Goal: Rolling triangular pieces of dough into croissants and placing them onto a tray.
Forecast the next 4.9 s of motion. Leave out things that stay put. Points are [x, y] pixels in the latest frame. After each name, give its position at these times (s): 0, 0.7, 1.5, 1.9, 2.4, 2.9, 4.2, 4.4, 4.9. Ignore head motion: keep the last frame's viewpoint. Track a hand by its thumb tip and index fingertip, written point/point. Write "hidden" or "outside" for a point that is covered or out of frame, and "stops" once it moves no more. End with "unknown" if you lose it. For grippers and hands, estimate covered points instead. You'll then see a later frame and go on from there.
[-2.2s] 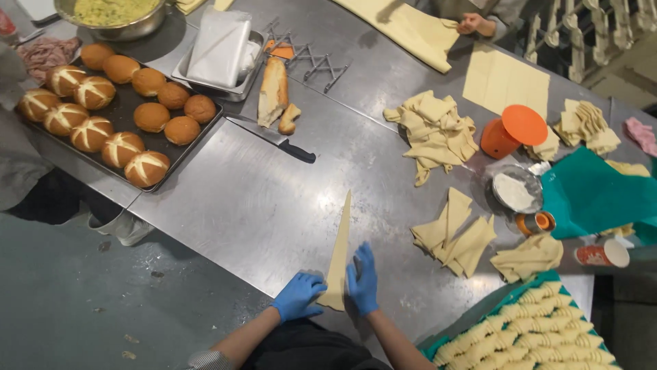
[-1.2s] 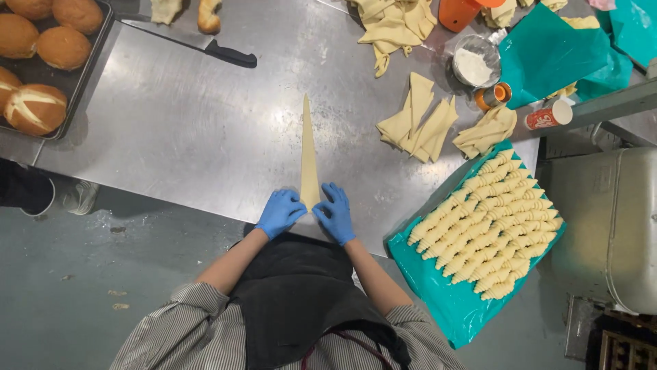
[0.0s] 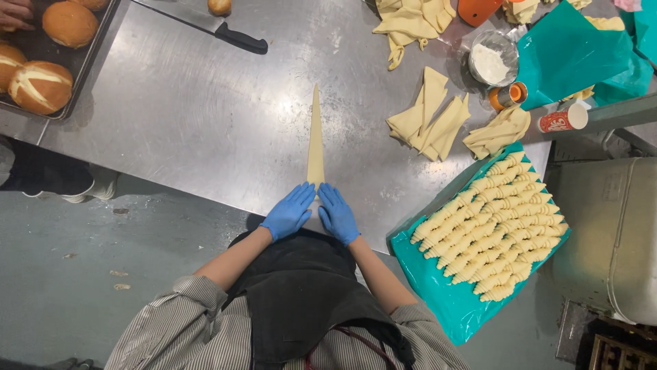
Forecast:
triangular piece of croissant dough: [316, 160] [314, 158] [308, 162] [308, 162] [330, 166] [333, 173] [333, 170] [326, 167] [325, 167]
left hand: [309, 214]/[314, 192] [307, 209]/[311, 191] [309, 195]/[312, 185] [315, 189]/[315, 183] [324, 163]/[331, 155] [332, 175]/[340, 167] [332, 172]/[338, 161] [325, 168]/[330, 152] [326, 167]/[331, 154]
right hand: [319, 209]/[319, 190] [319, 206]/[318, 191] [327, 195]/[329, 180] [330, 193]/[333, 178] [335, 171]/[334, 170] [346, 178]/[349, 180] [348, 174]/[351, 170] stops

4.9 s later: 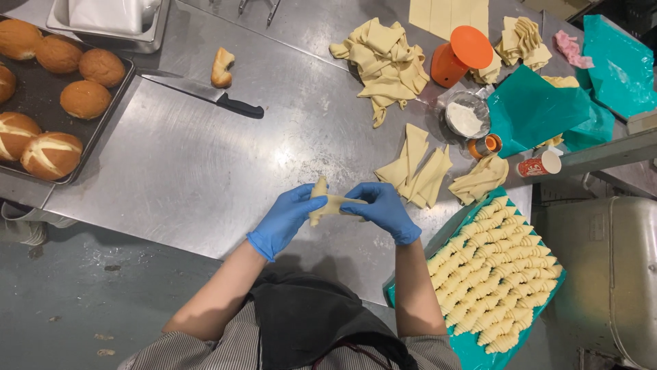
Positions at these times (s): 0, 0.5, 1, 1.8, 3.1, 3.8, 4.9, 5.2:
triangular piece of croissant dough: [321, 201] [323, 197] [322, 196] [320, 194] [318, 190] [316, 190] [287, 210] [274, 221]
left hand: [322, 201]/[326, 190] [323, 201]/[326, 189] [319, 196]/[326, 187] [322, 199]/[327, 187] [316, 193]/[322, 184] [311, 191]/[319, 182] [289, 218]/[290, 200] [268, 231]/[273, 211]
right hand: [344, 205]/[346, 203] [346, 203]/[346, 198] [348, 199]/[349, 192] [346, 200]/[345, 191] [344, 195]/[345, 186] [343, 192]/[344, 181] [306, 211]/[304, 202] [293, 219]/[289, 211]

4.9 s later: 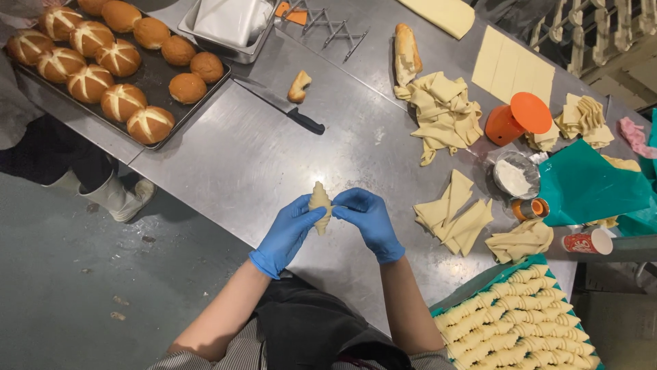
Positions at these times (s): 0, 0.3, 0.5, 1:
triangular piece of croissant dough: [320, 207] [308, 210] [301, 224] [345, 276]
left hand: [321, 212]/[325, 199] [301, 215]/[309, 202] [296, 228]/[304, 214] [333, 280]/[346, 270]
right hand: [336, 212]/[337, 204] [324, 215]/[323, 207] [320, 226]/[319, 217] [359, 283]/[358, 272]

